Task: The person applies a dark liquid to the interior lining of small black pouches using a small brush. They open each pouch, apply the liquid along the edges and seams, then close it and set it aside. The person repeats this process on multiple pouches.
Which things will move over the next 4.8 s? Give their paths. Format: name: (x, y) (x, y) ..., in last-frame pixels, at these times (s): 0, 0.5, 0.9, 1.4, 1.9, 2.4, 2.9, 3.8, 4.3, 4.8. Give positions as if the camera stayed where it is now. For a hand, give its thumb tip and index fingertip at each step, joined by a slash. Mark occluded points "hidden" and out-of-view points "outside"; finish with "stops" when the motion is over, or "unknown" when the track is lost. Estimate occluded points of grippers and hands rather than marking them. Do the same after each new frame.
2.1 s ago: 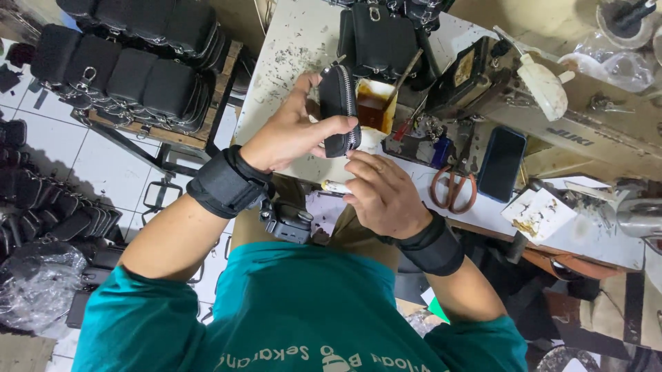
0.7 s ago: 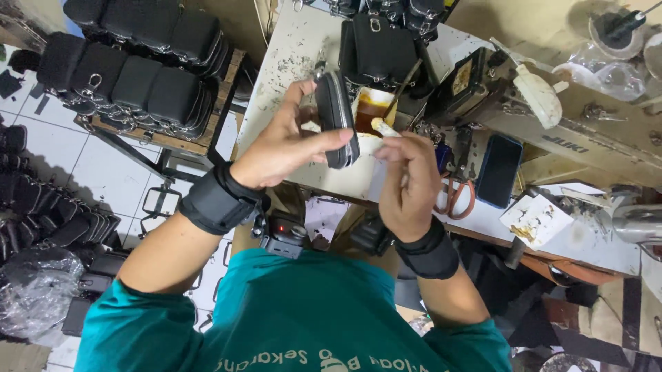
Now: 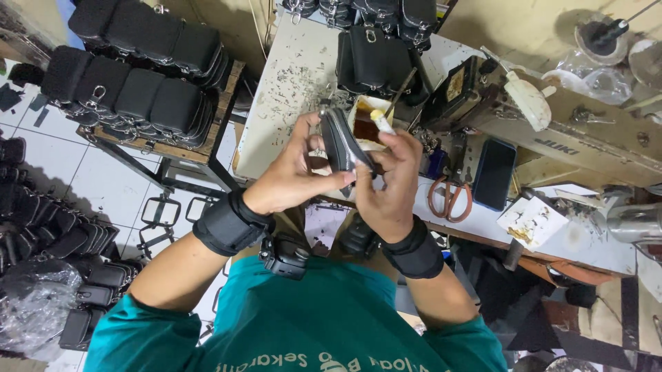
small black zippered pouch with white lining: (342, 145) (346, 145) (342, 149) (331, 130) (322, 133) (338, 139) (339, 140) (336, 176) (331, 183) (351, 151)
small white glue brush: (384, 124) (418, 122) (410, 123) (403, 126) (393, 127) (387, 122) (424, 111) (398, 113) (367, 120) (413, 114)
left hand: (350, 178)/(329, 115) (324, 171)/(325, 131) (351, 200)/(348, 209) (341, 179)/(341, 182) (345, 175)/(345, 178) (353, 181)/(352, 184) (309, 154)/(285, 112) (305, 139)/(308, 140) (306, 134)/(311, 140) (303, 158)/(305, 158)
right hand: (364, 160)/(387, 129) (394, 143)/(418, 127) (389, 140)/(406, 133) (349, 172)/(398, 138) (353, 164)/(393, 138) (354, 153)/(392, 129) (390, 137)/(422, 119) (376, 137)/(400, 119) (348, 153)/(370, 125) (382, 133)/(410, 125)

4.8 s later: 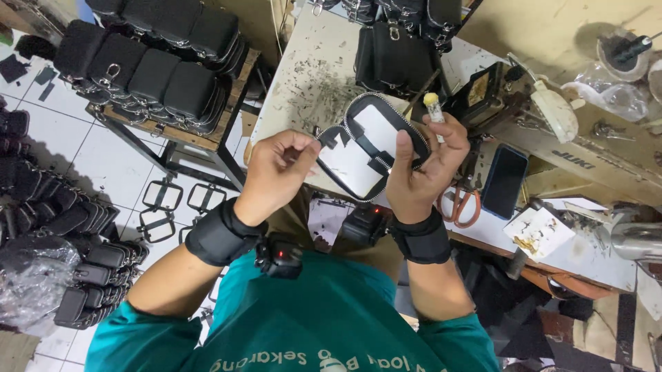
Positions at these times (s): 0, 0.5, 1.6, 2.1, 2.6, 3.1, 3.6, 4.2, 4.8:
small black zippered pouch with white lining: (367, 147) (383, 145) (367, 130) (350, 116) (349, 119) (345, 140) (318, 141) (309, 142) (307, 151)
small white glue brush: (435, 114) (463, 113) (444, 115) (415, 111) (426, 117) (409, 112) (402, 117) (404, 127) (393, 129)
left hand: (317, 151)/(319, 151) (320, 144)/(325, 144) (349, 186)/(359, 162) (351, 174)/(354, 164) (354, 177)/(356, 163) (335, 182)/(345, 144) (314, 164)/(320, 142) (304, 154)/(295, 147) (299, 164)/(294, 152)
right hand: (402, 131)/(431, 125) (435, 126)/(460, 124) (419, 129)/(438, 129) (366, 164)/(418, 128) (368, 152)/(421, 126) (393, 137)/(411, 116) (366, 156)/(404, 125) (410, 132)/(411, 125) (397, 129)/(393, 123)

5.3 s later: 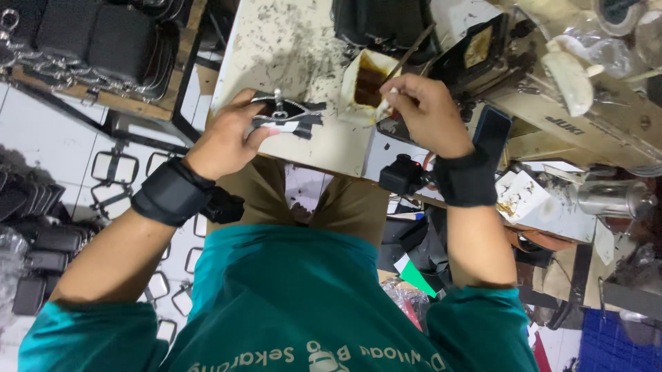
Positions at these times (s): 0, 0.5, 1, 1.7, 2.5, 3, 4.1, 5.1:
small black zippered pouch with white lining: (284, 116) (283, 118) (283, 118) (284, 118) (283, 118) (280, 117) (254, 94) (286, 105)
small white glue brush: (386, 101) (326, 133) (316, 130) (304, 137) (303, 136) (311, 132) (380, 92) (302, 137)
left hand: (275, 131)/(272, 115) (271, 132)/(272, 115) (272, 134)/(271, 117) (271, 134)/(272, 115) (270, 133)/(271, 117) (268, 131)/(273, 111) (213, 63)/(238, 70) (263, 78)/(290, 99)
right hand: (389, 98)/(382, 89) (333, 136)/(329, 126) (322, 133)/(318, 122) (314, 142)/(307, 133) (314, 137)/(307, 132) (321, 143)/(314, 134) (384, 85)/(379, 80) (332, 140)/(307, 135)

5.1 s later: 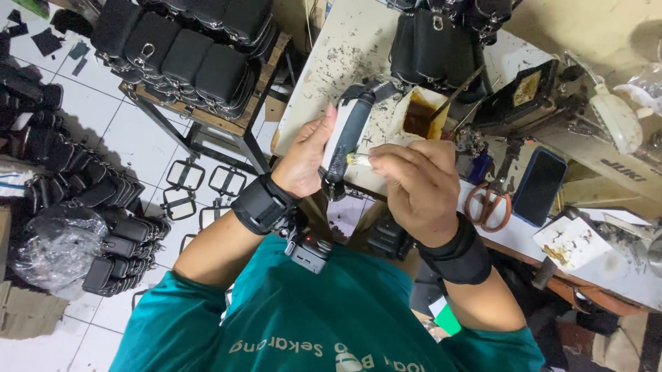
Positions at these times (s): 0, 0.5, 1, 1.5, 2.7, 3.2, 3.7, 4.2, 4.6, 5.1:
small black zippered pouch with white lining: (346, 134) (352, 144) (351, 146) (363, 160) (326, 124) (333, 138) (337, 137) (343, 142) (353, 125) (345, 133)
small white glue brush: (361, 159) (356, 162) (350, 181) (457, 129) (459, 122) (427, 121) (437, 135) (370, 166) (373, 161) (373, 161)
left hand: (331, 112)/(351, 130) (341, 117)/(361, 131) (339, 117)/(353, 145) (357, 128)/(371, 142) (324, 140)/(321, 123) (327, 150)/(323, 142) (324, 145)/(317, 122) (334, 153)/(326, 138) (339, 133)/(332, 114) (337, 144)/(325, 139)
right hand: (386, 164)/(365, 158) (381, 171)/(355, 163) (379, 180)/(353, 183) (479, 134)/(484, 122) (475, 117)/(474, 109) (432, 119)/(429, 113) (449, 129)/(447, 126) (377, 167)/(374, 161) (379, 165)/(376, 157) (378, 160)/(375, 157)

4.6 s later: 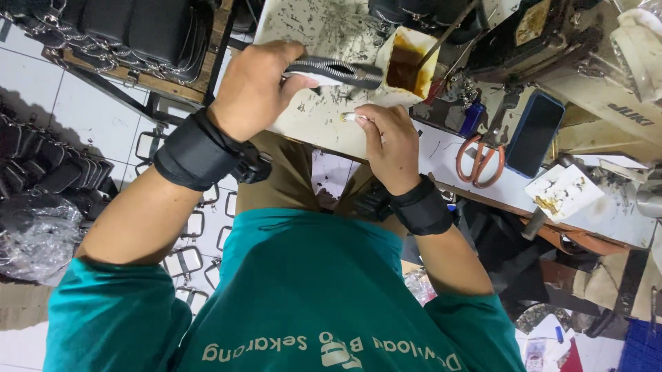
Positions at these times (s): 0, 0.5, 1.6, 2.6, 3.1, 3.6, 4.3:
small black zippered pouch with white lining: (328, 74) (319, 84) (325, 103) (325, 103) (325, 100) (280, 75) (296, 74)
small white glue brush: (354, 117) (354, 117) (330, 121) (333, 118) (338, 118) (422, 65) (451, 71)
left hand: (312, 85)/(301, 61) (311, 99)/(296, 93) (315, 113)/(301, 107) (314, 114)/(304, 103) (314, 111)/(302, 101) (278, 79)/(280, 55) (258, 42)/(263, 40)
right hand: (361, 121)/(358, 112) (360, 115)/(356, 112) (336, 119)/(333, 118) (341, 118)/(341, 115) (344, 121)/(339, 119) (427, 57)/(427, 55) (468, 61)/(460, 52)

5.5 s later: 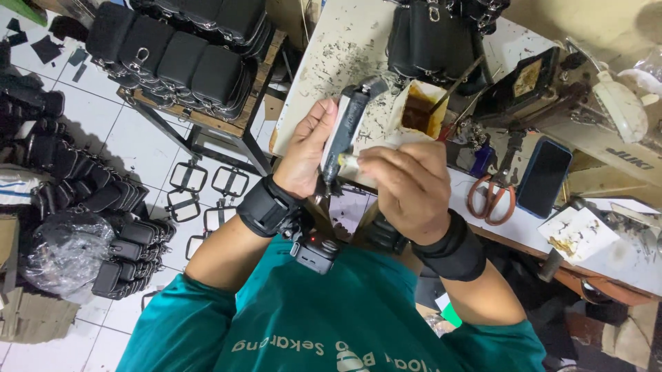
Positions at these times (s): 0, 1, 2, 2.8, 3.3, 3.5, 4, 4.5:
small black zippered pouch with white lining: (344, 131) (345, 131) (338, 125) (317, 115) (310, 102) (308, 103) (344, 106) (367, 121)
small white glue brush: (351, 161) (352, 165) (358, 164) (436, 110) (423, 114) (429, 112) (447, 119) (413, 104)
left hand: (330, 107)/(344, 110) (334, 106)/(346, 99) (322, 101)/(327, 76) (310, 93)/(309, 80) (308, 91)/(306, 79) (302, 90)/(294, 70) (310, 94)/(320, 87) (330, 121)/(341, 106)
right hand: (375, 169)/(351, 158) (380, 173)/(350, 165) (381, 169)/(370, 164) (446, 103)/(443, 102) (419, 106)/(421, 107) (433, 103)/(434, 102) (472, 115)/(465, 110) (430, 106)/(430, 94)

